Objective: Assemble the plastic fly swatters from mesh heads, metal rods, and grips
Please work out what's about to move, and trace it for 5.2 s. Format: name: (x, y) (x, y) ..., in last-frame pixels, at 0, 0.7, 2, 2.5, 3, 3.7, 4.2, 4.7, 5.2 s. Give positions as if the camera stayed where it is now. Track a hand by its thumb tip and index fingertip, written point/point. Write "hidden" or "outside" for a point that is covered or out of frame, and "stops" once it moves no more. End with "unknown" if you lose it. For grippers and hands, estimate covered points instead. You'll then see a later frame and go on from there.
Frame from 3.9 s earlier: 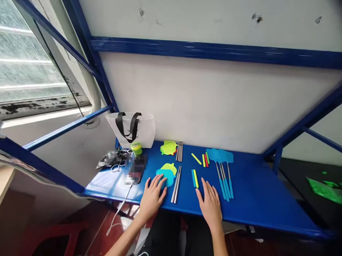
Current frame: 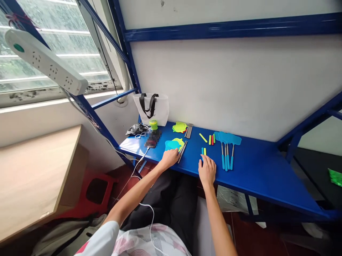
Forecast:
blue plastic grip: (203, 151) (201, 156) (199, 157) (198, 158) (193, 158) (184, 160) (181, 161) (167, 158) (167, 158)
yellow plastic grip: (205, 151) (205, 151) (205, 151) (205, 151) (205, 151) (205, 151) (205, 151) (205, 155) (194, 156)
metal rod: (182, 149) (178, 143) (185, 148) (181, 145) (182, 148) (185, 146) (188, 147) (179, 143) (179, 143)
metal rod: (183, 151) (183, 151) (183, 151) (183, 151) (183, 151) (183, 151) (183, 151) (180, 144) (176, 143)
left hand: (180, 154)/(178, 155) (183, 146)/(182, 150) (190, 147)/(191, 148) (189, 146)/(190, 147) (193, 150)/(194, 152) (193, 150)/(196, 155) (186, 150)/(182, 149) (183, 145)/(181, 152) (179, 141)/(181, 144)
right hand: (201, 159)/(200, 155) (203, 159)/(204, 161) (205, 162)/(206, 162) (205, 160)/(206, 159) (202, 160)/(202, 160) (193, 163)/(196, 168) (195, 160)/(197, 162) (208, 160)/(210, 162) (199, 159)/(200, 160)

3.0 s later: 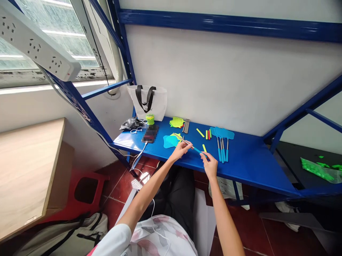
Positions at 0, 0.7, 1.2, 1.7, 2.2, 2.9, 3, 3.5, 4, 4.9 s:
blue plastic grip: (198, 151) (191, 153) (190, 154) (179, 151) stops
yellow plastic grip: (205, 148) (205, 148) (205, 148) (203, 148) (192, 149) (195, 149) (195, 149) (192, 150) (193, 153) (190, 151)
metal rod: (186, 147) (186, 147) (186, 147) (180, 139) (176, 137) (176, 138) (176, 138) (180, 138) (193, 140) (189, 140)
left hand: (192, 144)/(193, 146) (193, 144)/(194, 149) (184, 144)/(179, 144) (182, 140)/(179, 146) (179, 136)/(180, 139) (176, 135)/(178, 139) (177, 135)/(178, 139) (185, 140)/(188, 142) (189, 144)/(188, 146) (181, 145)/(182, 141)
right hand: (201, 153)/(200, 153) (192, 157)/(194, 161) (193, 153)/(195, 156) (205, 153)/(206, 155) (198, 153)/(198, 153) (200, 152)/(200, 152) (200, 152)/(199, 152) (197, 154)/(196, 153) (195, 155)/(197, 162) (196, 157)/(196, 150)

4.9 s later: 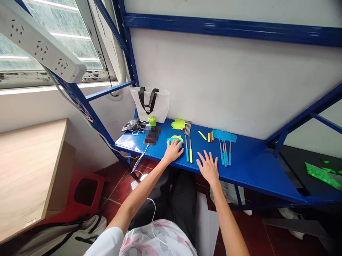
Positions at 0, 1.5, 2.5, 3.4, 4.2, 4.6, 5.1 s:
blue mesh swatter head: (173, 143) (183, 146) (180, 147) (169, 142) (171, 142) (172, 141) (175, 144)
blue plastic grip: (187, 154) (187, 154) (203, 159) (202, 158) (203, 158) (206, 159) (211, 157)
metal rod: (186, 142) (186, 142) (193, 151) (191, 147) (189, 148) (191, 148) (193, 151)
left hand: (183, 148)/(184, 144) (187, 153)/(188, 148) (184, 149)/(182, 140) (170, 137)/(169, 136) (167, 136)/(166, 131) (166, 136)/(165, 131) (170, 137)/(171, 136)
right hand: (198, 160)/(198, 153) (199, 159)/(198, 152) (202, 155)/(203, 158) (204, 156)/(203, 154) (201, 157)/(200, 155) (202, 157)/(200, 155) (207, 157)/(203, 154)

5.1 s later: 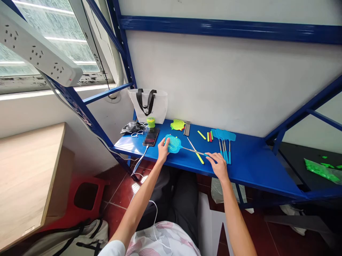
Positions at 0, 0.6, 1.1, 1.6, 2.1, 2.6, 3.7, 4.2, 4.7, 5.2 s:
blue mesh swatter head: (174, 144) (178, 145) (182, 146) (184, 148) (182, 145) (185, 155) (185, 130) (180, 129) stops
blue plastic grip: (211, 156) (217, 163) (224, 171) (222, 175) (215, 177) hidden (186, 153) (181, 155) stops
yellow plastic grip: (200, 158) (200, 158) (200, 158) (200, 158) (200, 158) (200, 158) (200, 158) (195, 152) (201, 160) hidden
metal rod: (192, 151) (194, 152) (193, 154) (194, 157) (191, 156) (195, 164) (187, 142) (181, 140) (181, 140) hidden
metal rod: (191, 144) (191, 144) (191, 144) (191, 144) (191, 144) (191, 144) (191, 144) (193, 143) (196, 150) (193, 150)
left hand: (169, 138)/(170, 136) (177, 143)/(176, 141) (181, 145)/(179, 146) (184, 150)/(182, 149) (180, 147)/(178, 143) (185, 156)/(181, 157) (180, 147)/(182, 144) (172, 143)/(166, 137) (172, 142)/(166, 139) (177, 140)/(174, 137)
right hand: (207, 156)/(203, 153) (204, 158)/(202, 154) (199, 158)/(197, 155) (197, 159)/(195, 156) (193, 158)/(190, 156) (194, 162)/(191, 164) (186, 153)/(187, 159) (196, 152)/(197, 149) (203, 159)/(202, 156) (202, 156)/(201, 157)

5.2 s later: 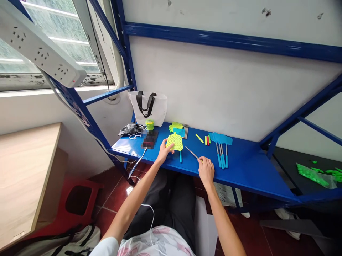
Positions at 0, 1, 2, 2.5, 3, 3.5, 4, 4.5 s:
yellow mesh swatter head: (175, 142) (175, 146) (175, 147) (176, 148) (176, 149) (177, 149) (173, 144) (184, 133)
yellow plastic grip: hidden hidden hidden (214, 172) (211, 173) (209, 171) (202, 160) (189, 154)
metal rod: (192, 153) (191, 153) (190, 154) (190, 156) (187, 156) (187, 157) (189, 153) (187, 145)
left hand: (175, 143)/(173, 140) (175, 143)/(175, 142) (176, 145)/(174, 143) (177, 145)/(175, 145) (178, 147)/(177, 145) (179, 148)/(179, 147) (172, 141)/(170, 142) (180, 149)/(180, 145)
right hand: (200, 159)/(199, 161) (198, 160)/(196, 156) (198, 161)/(196, 157) (196, 162)/(194, 156) (189, 158)/(188, 156) (187, 154)/(184, 158) (199, 159)/(198, 158) (189, 154)/(190, 158)

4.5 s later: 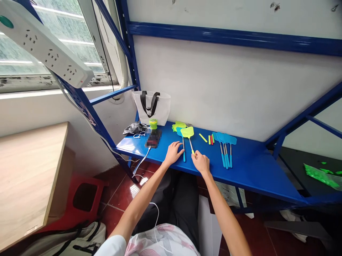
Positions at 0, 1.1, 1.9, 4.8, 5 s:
left hand: (184, 149)/(183, 144) (179, 148)/(179, 143) (178, 149)/(178, 144) (142, 176)/(142, 170) (160, 160)/(163, 157)
right hand: (193, 153)/(194, 157) (200, 161)/(199, 155) (201, 163)/(199, 157) (187, 188)/(187, 195) (192, 181)/(188, 183)

